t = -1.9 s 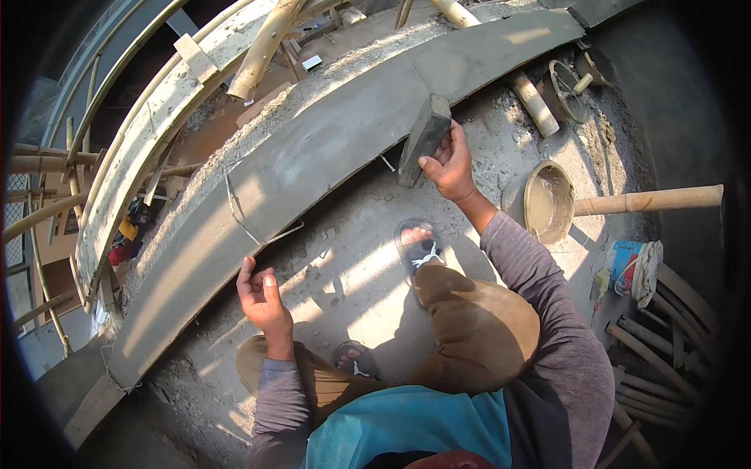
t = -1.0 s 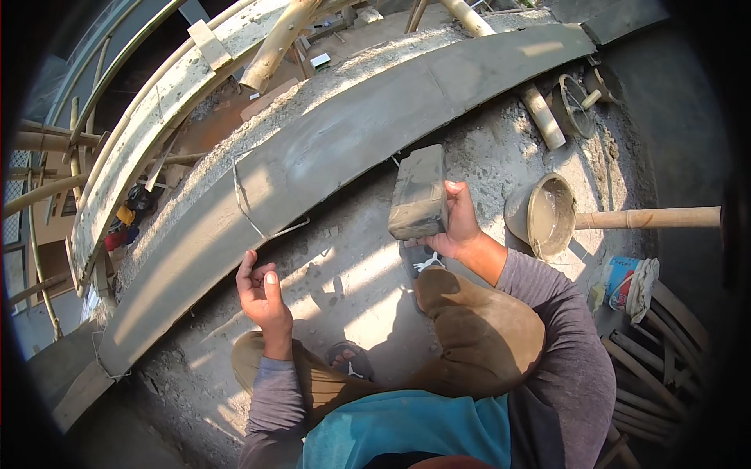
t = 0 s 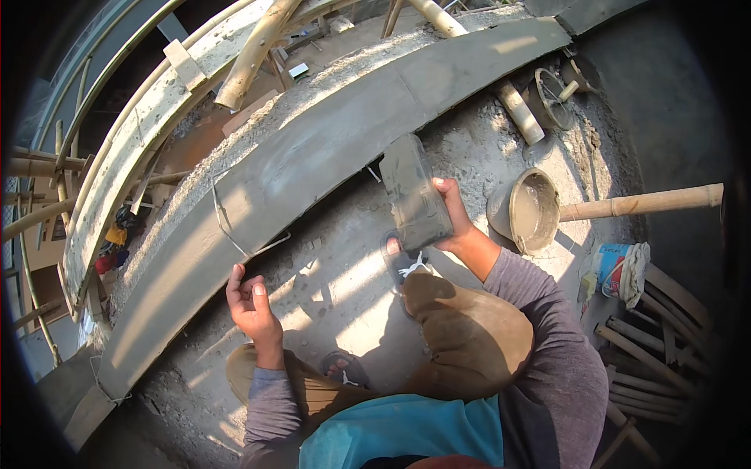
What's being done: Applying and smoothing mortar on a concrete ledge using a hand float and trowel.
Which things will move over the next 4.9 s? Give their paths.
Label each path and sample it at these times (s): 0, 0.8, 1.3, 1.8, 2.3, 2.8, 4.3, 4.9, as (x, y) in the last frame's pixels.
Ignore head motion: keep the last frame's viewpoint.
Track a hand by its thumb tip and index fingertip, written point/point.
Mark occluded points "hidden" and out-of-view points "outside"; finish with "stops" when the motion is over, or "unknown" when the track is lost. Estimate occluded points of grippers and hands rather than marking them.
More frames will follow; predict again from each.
gray ridged rectangular hand float: (414, 192) (371, 191) (459, 87) (486, 120) (477, 85) (454, 77) hidden (541, 211)
left hand: (255, 282)/(236, 263) (258, 282)/(237, 264) (257, 282)/(241, 264) (254, 274)/(243, 260) (252, 274)/(244, 264) (259, 273)/(250, 261) (219, 292)/(194, 283) (137, 356)/(148, 340)
right hand: (441, 169)/(406, 175) (385, 194)/(368, 151) (452, 95)/(480, 63) (478, 127)/(495, 96) (469, 87)/(480, 64) (448, 78)/(460, 54) (518, 217)/(530, 196) (536, 214)/(543, 185)

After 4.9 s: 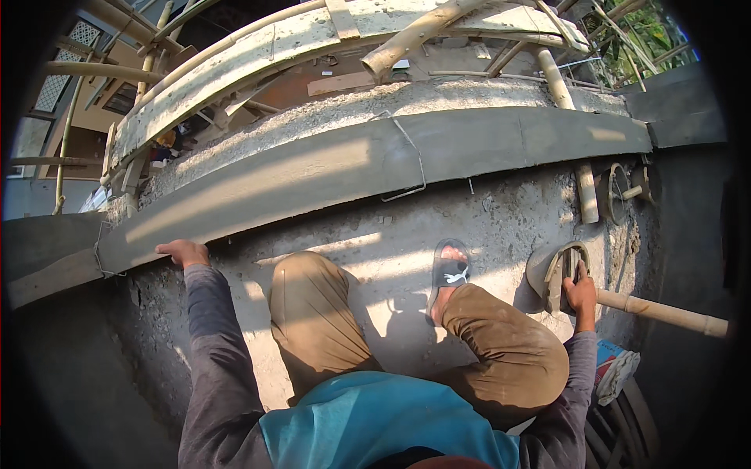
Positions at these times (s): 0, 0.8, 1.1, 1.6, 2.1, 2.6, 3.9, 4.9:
gray ridged rectangular hand float: (569, 277) (386, 163) (328, 163) (398, 151) (360, 157) (219, 190) (262, 189) (252, 191)
left hand: (152, 245)/(169, 235) (156, 242)/(180, 251) stops
right hand: (564, 277)/(579, 256) (375, 181)/(394, 133) (317, 171)/(337, 132) (382, 154)/(406, 122) (347, 166)/(367, 131) (220, 210)/(219, 177) (266, 202)/(259, 166) (252, 209)/(248, 175)

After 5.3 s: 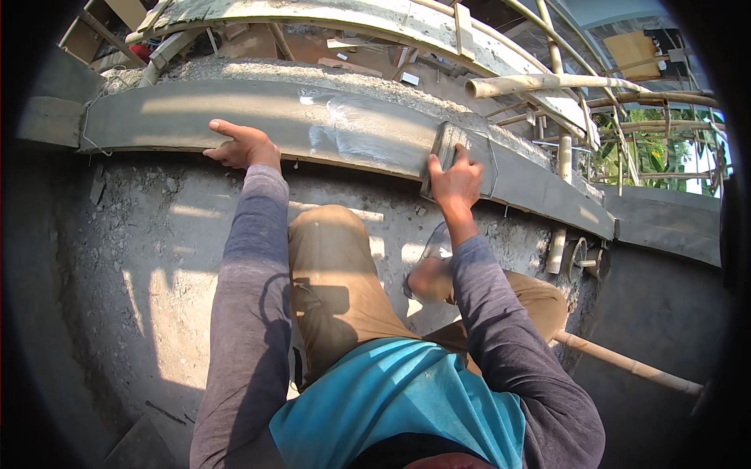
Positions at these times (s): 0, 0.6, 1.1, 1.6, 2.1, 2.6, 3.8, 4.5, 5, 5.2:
gray ridged rectangular hand float: (444, 159) (467, 154) (375, 157) (435, 153) (407, 141) (463, 139) (381, 147) (372, 138) (386, 151) (396, 148)
right hand: (432, 156)/(459, 143) (453, 155)/(476, 137) (375, 168)/(387, 136) (416, 162)/(458, 139) (385, 157)/(419, 125) (443, 143)/(467, 117) (378, 133)/(417, 139) (363, 158)/(380, 125) (373, 160)/(397, 136) (383, 165)/(402, 138)

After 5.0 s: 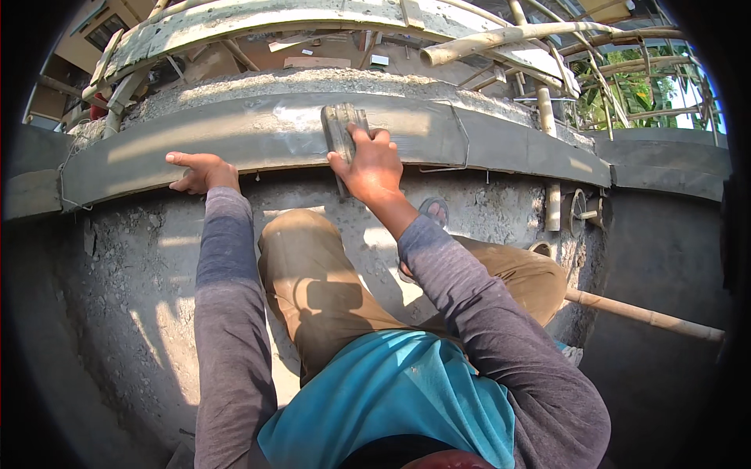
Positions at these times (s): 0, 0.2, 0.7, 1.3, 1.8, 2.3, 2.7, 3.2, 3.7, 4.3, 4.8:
gray ridged rectangular hand float: (346, 143) (354, 139) (424, 140) (386, 130) (334, 136) (512, 148) (485, 147) (496, 127) (489, 131) (503, 165) (487, 131)
left hand: (168, 150)/(177, 184) (169, 151)/(179, 183) (169, 151)/(177, 182) (165, 155)/(175, 185) (168, 147)/(178, 177) (160, 150)/(173, 181) (150, 164)/(142, 190) unknown
right hand: (333, 155)/(354, 126) (345, 159)/(359, 126) (416, 145)/(438, 127) (377, 135)/(398, 111) (336, 142)/(352, 117) (522, 146)/(513, 137) (486, 153)/(493, 130) (486, 131)/(499, 117) (474, 138)/(489, 121) (496, 170)/(513, 156) (477, 136)/(491, 120)

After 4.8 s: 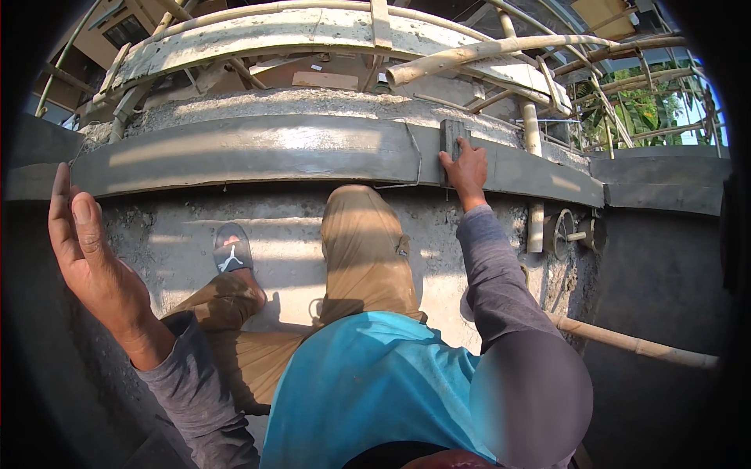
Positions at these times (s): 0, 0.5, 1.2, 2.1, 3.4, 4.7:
gray ridged rectangular hand float: (454, 149) (362, 140) (269, 137) (237, 134) (346, 157) (206, 184)
right hand: (443, 154)/(460, 138) (353, 140)/(380, 119) (256, 145)/(277, 112) (224, 145)/(242, 114) (335, 159)/(364, 131) (215, 202)/(211, 168)

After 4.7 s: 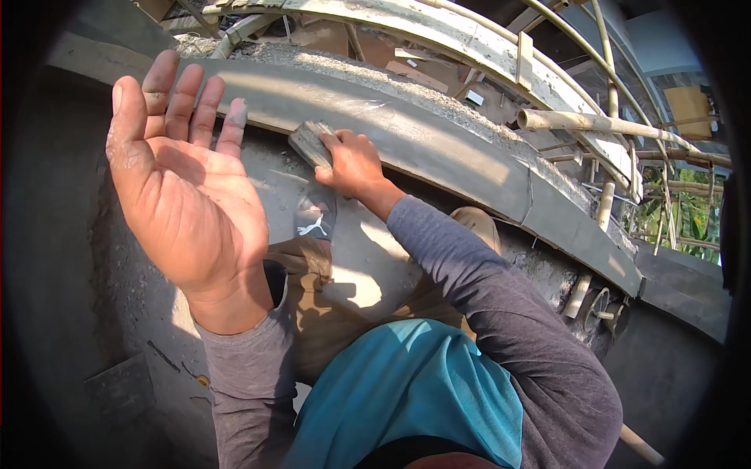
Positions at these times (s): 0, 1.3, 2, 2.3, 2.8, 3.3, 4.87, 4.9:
gray ridged rectangular hand float: (316, 149) hidden (531, 356) (554, 353) (503, 187) (309, 115) (311, 107) (318, 115)
left hand: (106, 109)/(165, 60) (249, 32)/(232, 24) (410, 31)/outside (468, 205)/(476, 174) (506, 226)/(483, 174) (330, 111)/(300, 87) (294, 122)/(289, 94) (317, 137)/(314, 107)
right hand: (320, 170)/(325, 133) (514, 327)/(527, 320) (536, 342)/(541, 346) (545, 348)/(553, 354) (481, 198)/(512, 179) (330, 160)/(329, 110) (392, 244)/(392, 217) (391, 244)/(392, 217)

